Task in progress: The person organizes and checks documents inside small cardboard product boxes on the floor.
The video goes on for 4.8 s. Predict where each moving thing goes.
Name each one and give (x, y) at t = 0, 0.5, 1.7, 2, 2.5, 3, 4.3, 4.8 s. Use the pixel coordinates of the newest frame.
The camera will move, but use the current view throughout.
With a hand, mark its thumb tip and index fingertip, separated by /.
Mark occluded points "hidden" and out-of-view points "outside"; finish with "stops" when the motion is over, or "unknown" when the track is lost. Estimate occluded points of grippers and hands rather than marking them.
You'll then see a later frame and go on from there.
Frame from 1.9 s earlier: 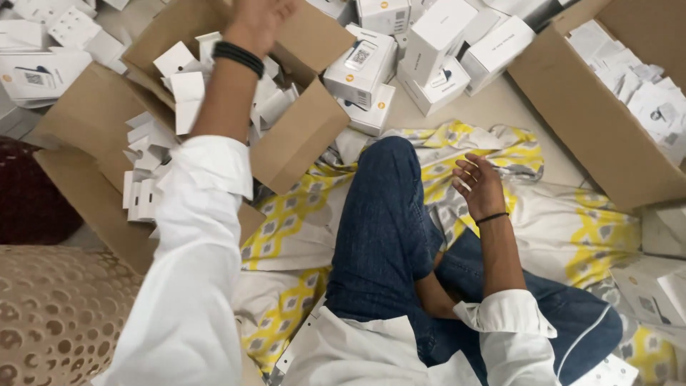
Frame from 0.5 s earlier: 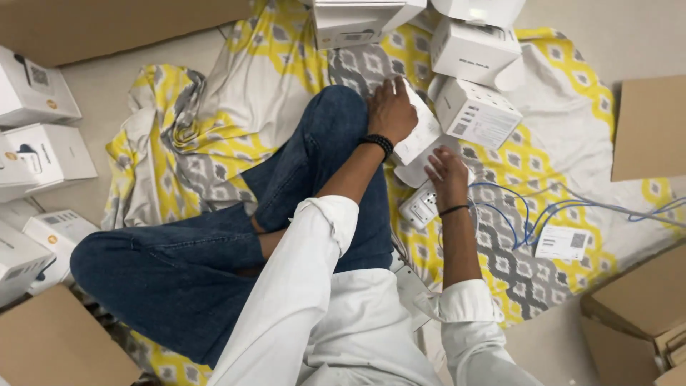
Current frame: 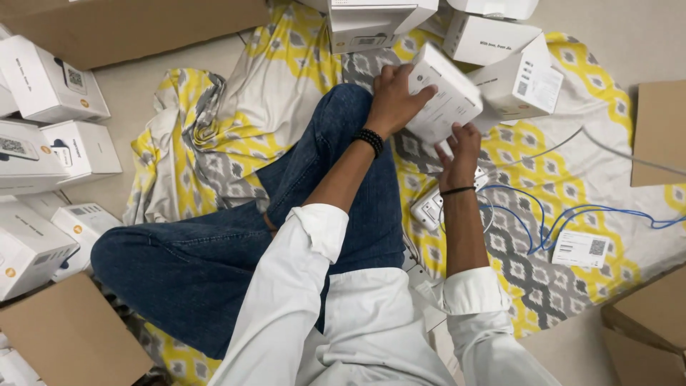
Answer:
white product box with hinged lid: (443, 96) (291, 60) (232, 158) (233, 156) (238, 160) (233, 171) (218, 176) (206, 167)
flat white cardboard insert: hidden hidden (143, 135) (143, 135) (158, 112) (135, 172) hidden hidden
left hand: (434, 90)/(414, 69) (220, 67)/(209, 47) (205, 188)/(193, 174) (205, 189)/(189, 175) (171, 118)/(155, 94) (152, 186)/(152, 183) (125, 252)/(113, 244) (244, 198)/(243, 192)
right hand: (458, 128)/(460, 123) (338, 93)/(337, 80) (228, 182)/(207, 149) (257, 195)/(237, 173) (264, 191)/(244, 175) (215, 168)/(208, 157) (193, 172)/(195, 174) (244, 151)/(241, 154)

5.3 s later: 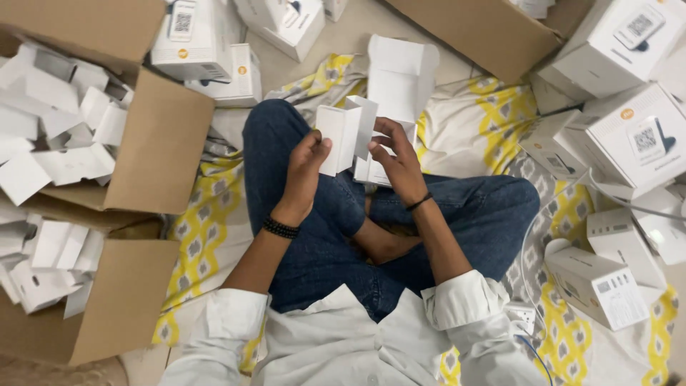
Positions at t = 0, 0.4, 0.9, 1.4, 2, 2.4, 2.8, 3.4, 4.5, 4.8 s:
folded white cardboard insert: (345, 135) (41, 216) outside hidden hidden hidden hidden hidden hidden hidden
bunch of white paper leaflets: hidden (393, 165) (393, 165) (393, 165) (394, 164) (391, 166) (400, 144) (410, 150) (423, 145) (413, 136)
left hand: (331, 142)/(334, 145) (59, 228)/(70, 229) (223, 157)/(208, 137) (403, 167)/(406, 148) (390, 159)/(403, 144) (387, 158)/(397, 151) (396, 140)/(393, 126) (399, 141)/(394, 133) (404, 145)/(409, 136) (398, 142)/(399, 133)
right hand: (370, 145)/(376, 120) (214, 164)/(202, 134) (368, 128)/(369, 117) (441, 151)/(440, 145) (425, 156)/(425, 150) (428, 154)/(428, 149) (437, 145)/(426, 140) (430, 160)/(436, 151) (437, 154)/(443, 147) (465, 152)/(470, 145)

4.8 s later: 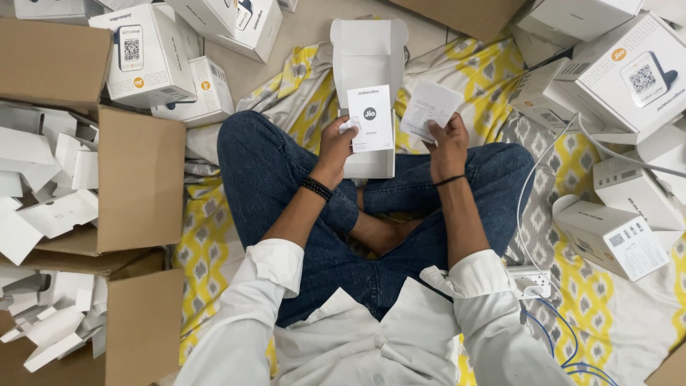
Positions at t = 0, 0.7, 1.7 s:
bunch of white paper leaflets: (371, 118) (390, 124) (431, 10)
left hand: (358, 128)/(357, 117) (359, 131)/(362, 121) (346, 108)/(341, 92)
right hand: (428, 122)/(431, 114) (415, 130)/(412, 122) (438, 8)/(428, 5)

